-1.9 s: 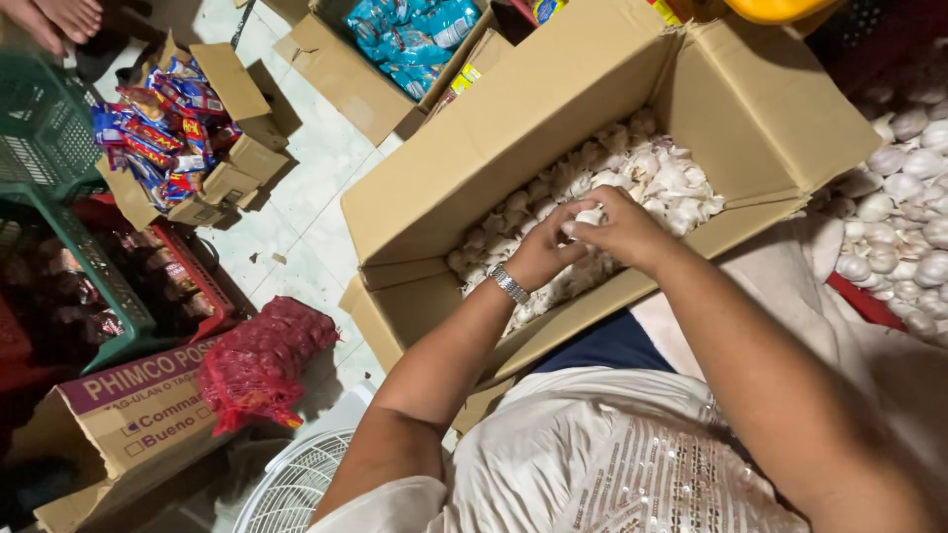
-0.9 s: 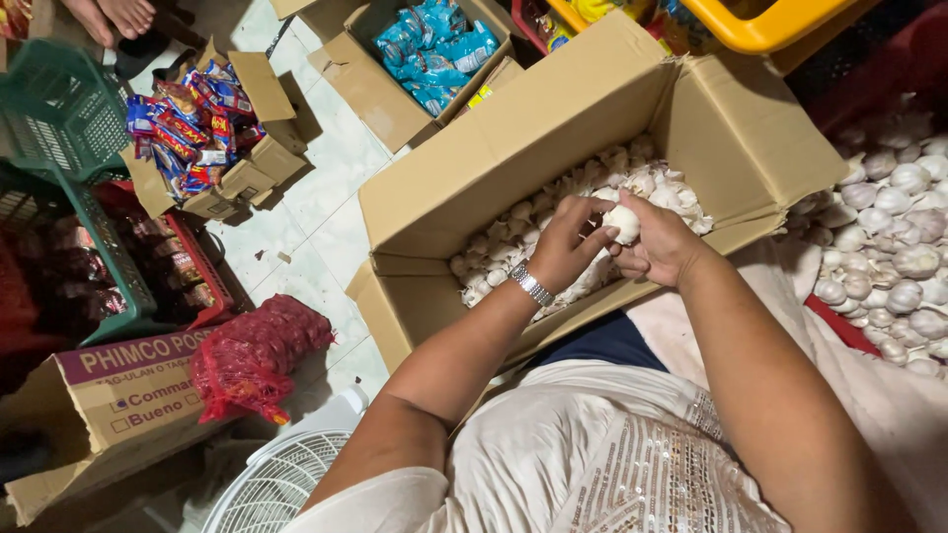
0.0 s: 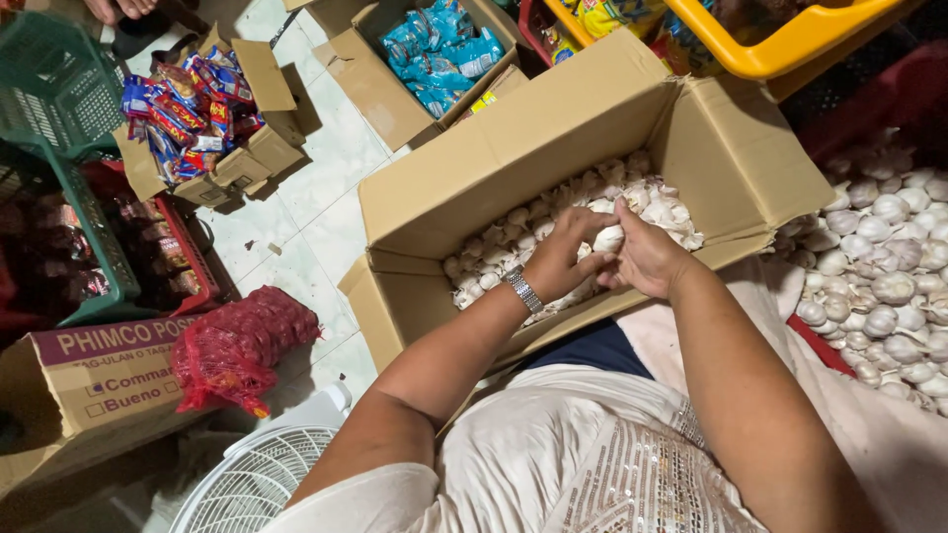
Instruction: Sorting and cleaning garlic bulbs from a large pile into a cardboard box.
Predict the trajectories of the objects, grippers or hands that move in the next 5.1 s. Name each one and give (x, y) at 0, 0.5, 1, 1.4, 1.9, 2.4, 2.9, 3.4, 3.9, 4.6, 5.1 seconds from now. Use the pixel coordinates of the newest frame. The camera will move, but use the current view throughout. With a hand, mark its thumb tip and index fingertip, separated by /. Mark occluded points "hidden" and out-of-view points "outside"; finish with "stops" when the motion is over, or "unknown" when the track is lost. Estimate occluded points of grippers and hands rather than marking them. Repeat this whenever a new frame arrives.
white garlic bulb: (609, 238) (606, 231) (611, 227) (608, 227) (599, 236) (599, 234) (598, 238) (606, 237) (614, 224) (615, 227) (630, 235)
left hand: (606, 257)/(613, 217) (604, 241)/(608, 213) (601, 233)/(601, 216) (589, 232)/(584, 226) (562, 221)/(559, 222) (583, 238)/(579, 229) (579, 238)/(575, 235) (568, 231)/(564, 230) (592, 245)/(584, 214) (592, 247)/(600, 209) (623, 239)/(620, 228)
right hand: (623, 199)/(591, 234) (619, 207)/(589, 215) (619, 203)/(607, 210) (615, 206)/(606, 213) (610, 217)/(590, 220) (605, 225)/(600, 216) (601, 232)/(600, 221) (625, 221)/(602, 219) (617, 215)/(617, 208) (629, 205)/(607, 211) (640, 199)/(623, 216)

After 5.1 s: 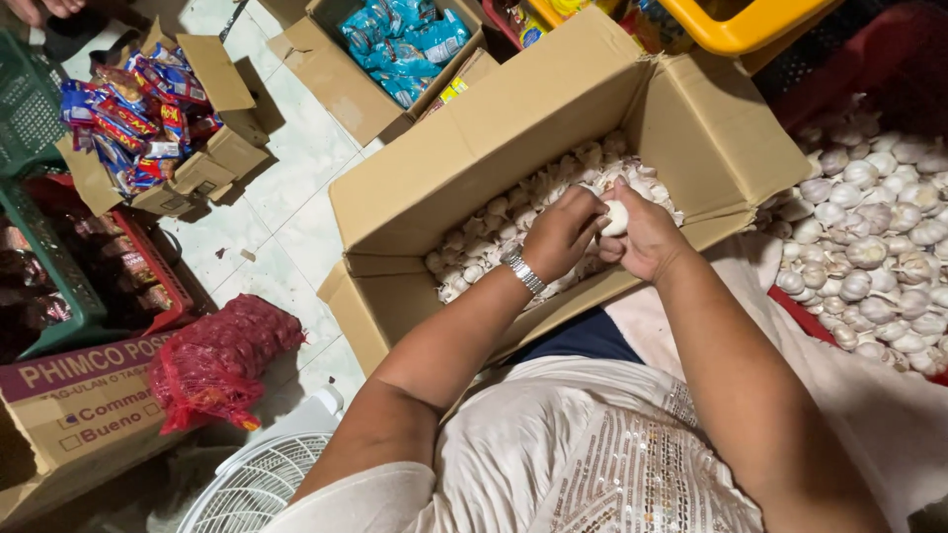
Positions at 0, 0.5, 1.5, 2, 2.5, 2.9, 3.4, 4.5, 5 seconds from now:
white garlic bulb: (612, 218) (610, 221) (644, 206) (624, 215) (609, 222) (625, 227) hidden hidden hidden
white garlic bulb: hidden hidden hidden hidden hidden hidden hidden (553, 213) (581, 204)
left hand: (605, 223)/(601, 212) (606, 234)/(596, 222) (593, 221)/(594, 225) (607, 225)/(605, 204) (588, 197)/(587, 201) (569, 231)/(568, 202) (571, 276)/(581, 255) (557, 236)/(557, 197) (592, 227)/(579, 201)
right hand: (620, 180)/(604, 199) (611, 189)/(603, 208) (653, 173)/(652, 168) (636, 180)/(608, 199) (603, 223)/(602, 210) (614, 239)/(615, 204) (892, 196)/(918, 188) (570, 206)/(567, 203) (578, 204)/(577, 188)

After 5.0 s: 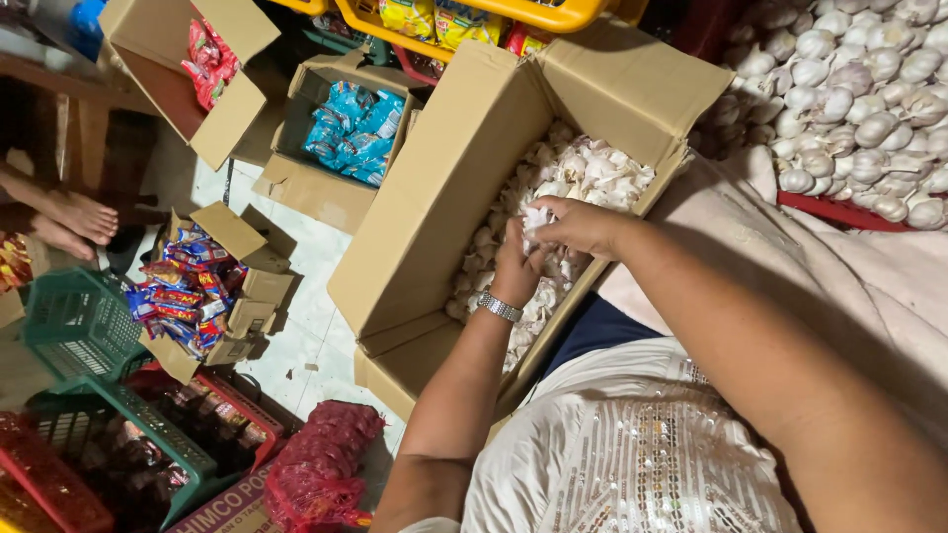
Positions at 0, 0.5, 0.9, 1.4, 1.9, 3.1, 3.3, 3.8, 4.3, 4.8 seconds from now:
white garlic bulb: (535, 225) (535, 225) (537, 230) (544, 217) (556, 210) (543, 214) (545, 210) (543, 219) (567, 195) (572, 206)
left hand: (553, 241)/(532, 224) (546, 237)/(532, 212) (548, 242)/(531, 210) (554, 224)/(538, 199) (524, 245)/(530, 215) (535, 224)/(529, 203) (535, 221)/(530, 197) (534, 235)/(530, 207) (528, 231)/(522, 213) (508, 253)/(502, 244)
right hand: (529, 228)/(529, 211) (550, 204)/(546, 191) (528, 219)/(526, 226) (544, 185)/(535, 192) (553, 187)/(540, 195) (545, 233)/(530, 202) (547, 225)/(530, 193) (546, 226)/(532, 205) (570, 187)/(558, 176) (565, 191)/(563, 200)

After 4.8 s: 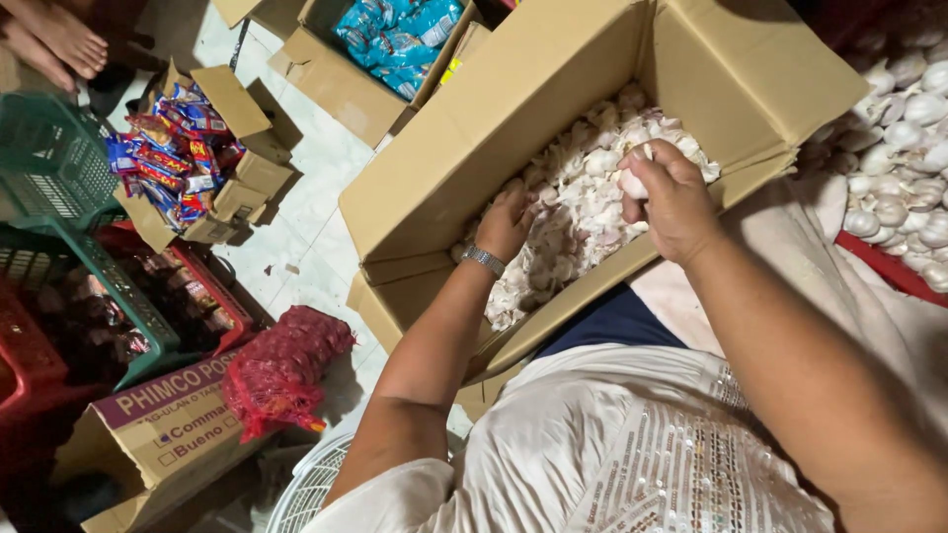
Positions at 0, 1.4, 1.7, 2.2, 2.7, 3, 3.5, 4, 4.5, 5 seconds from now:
pinkish-white garlic bulb: hidden hidden (578, 200) (593, 190) (564, 188) (580, 192) (592, 193) (572, 189) (570, 180) (546, 180)
left hand: (537, 209)/(532, 197) (551, 243)/(556, 225) (572, 225)/(567, 190) (603, 202)/(579, 163) (569, 204)/(567, 167) (585, 210)/(571, 160) (594, 200)/(584, 169) (580, 198)/(578, 175) (559, 186)/(572, 174) (532, 190)/(549, 172)
right hand: (635, 158)/(628, 168) (743, 128)/(773, 98) (575, 199)/(578, 165) (605, 157)/(593, 164) (592, 175)/(579, 169) (578, 180)/(576, 184) (596, 159)/(592, 165) (583, 174)/(569, 169) (589, 166)/(583, 170) (607, 168)/(608, 171)

